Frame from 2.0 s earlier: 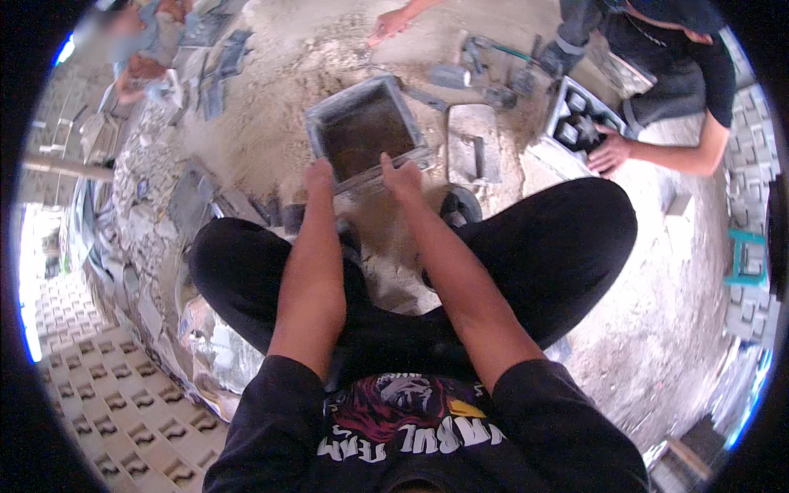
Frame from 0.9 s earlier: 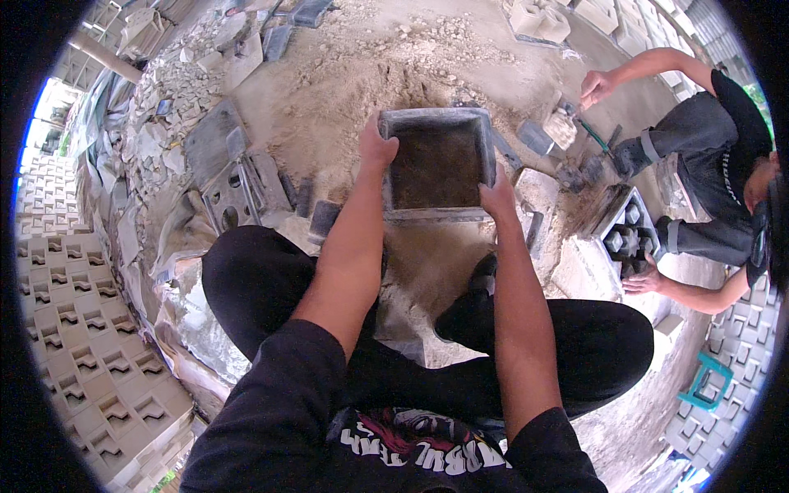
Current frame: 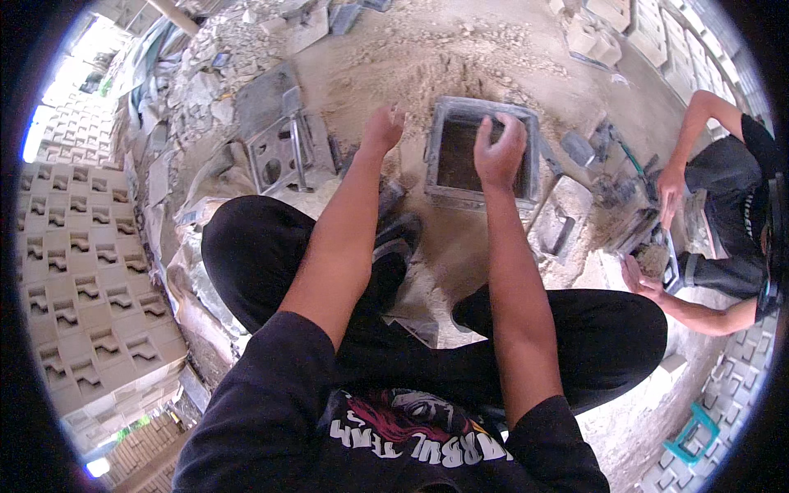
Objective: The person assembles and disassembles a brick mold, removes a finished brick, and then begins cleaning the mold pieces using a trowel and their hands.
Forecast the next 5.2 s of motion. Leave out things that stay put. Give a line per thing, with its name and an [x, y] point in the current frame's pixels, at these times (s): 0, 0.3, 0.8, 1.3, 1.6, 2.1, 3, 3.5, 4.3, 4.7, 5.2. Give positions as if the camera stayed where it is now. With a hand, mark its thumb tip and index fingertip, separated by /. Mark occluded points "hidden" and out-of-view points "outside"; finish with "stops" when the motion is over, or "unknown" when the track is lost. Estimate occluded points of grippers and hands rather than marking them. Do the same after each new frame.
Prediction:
metal plate with round holes: [279, 154] [279, 154] [279, 154] [279, 154] [279, 154] [279, 152] [281, 135] [341, 54] outside [482, 25] [497, 78]
small metal spade-shaped tool: [296, 136] [296, 136] [296, 136] [301, 130] [337, 127] [375, 136] stops
left hand: [402, 112]/[394, 104] [342, 138]/[338, 132] [281, 144]/[281, 151] [314, 146]/[308, 154] [334, 153]/[332, 161] [301, 154]/[293, 165] [264, 117]/[291, 124] [295, 23]/[344, 58] outside outside/[421, 16] [476, 25]/[461, 51]
right hand: [487, 120]/[501, 116] [389, 117]/[399, 108] [333, 142]/[342, 142] [366, 138]/[367, 147] [349, 120]/[347, 129] [364, 128]/[373, 124] [340, 109]/[347, 104] [376, 35]/[376, 30] outside/[483, 35] [471, 22]/outside [498, 91]/[533, 80]

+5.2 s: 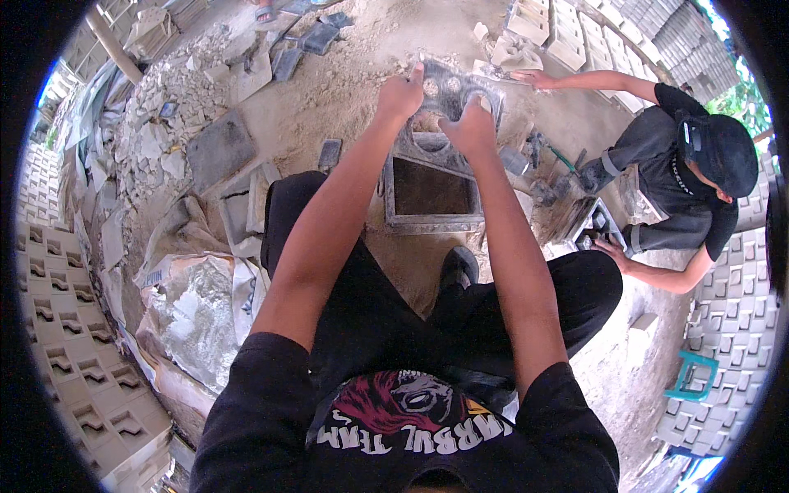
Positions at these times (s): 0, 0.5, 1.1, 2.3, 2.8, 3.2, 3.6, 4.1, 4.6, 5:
metal plate with round holes: [444, 113] [431, 173] [431, 173] [430, 179] [428, 181] [432, 186] [424, 186] [424, 185] [426, 186] [434, 181]
left hand: [421, 66]/[406, 90] [385, 44]/[371, 66] [377, 42]/[373, 67] [376, 45]/[373, 77] [372, 42]/[369, 61] [381, 44]/[369, 57] [374, 42]/[364, 61] [386, 54]/[362, 62] [394, 55]/[370, 65] [408, 108]/[389, 116]
right hand: [441, 124]/[470, 109] [429, 177]/[441, 158] [432, 180]/[444, 162] [432, 186]/[443, 168] [429, 188]/[442, 171] [434, 188]/[440, 177] [428, 193]/[433, 181] [432, 188]/[435, 182] [435, 182]/[436, 177] [505, 131]/[508, 143]

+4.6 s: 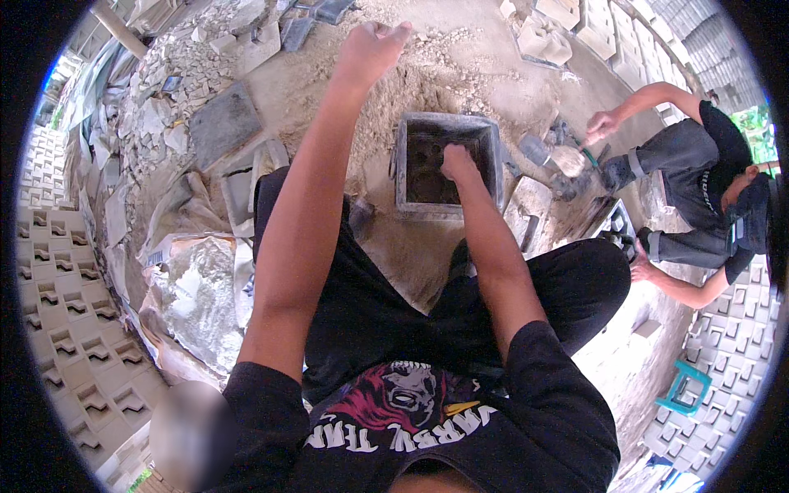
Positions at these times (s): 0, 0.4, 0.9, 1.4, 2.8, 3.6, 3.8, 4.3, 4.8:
left hand: [412, 29]/[383, 38] [425, 85]/[403, 92] [398, 148]/[387, 160] [407, 152]/[397, 164] [478, 218]/[494, 186] [482, 215]/[496, 185] stops
right hand: [450, 164]/[451, 159] [528, 118]/[530, 130] [477, 170]/[488, 158] [485, 175]/[490, 165] [495, 198]/[489, 186] [497, 199]/[499, 179] [492, 205]/[488, 181] [493, 217]/[493, 202] [487, 217]/[482, 198]

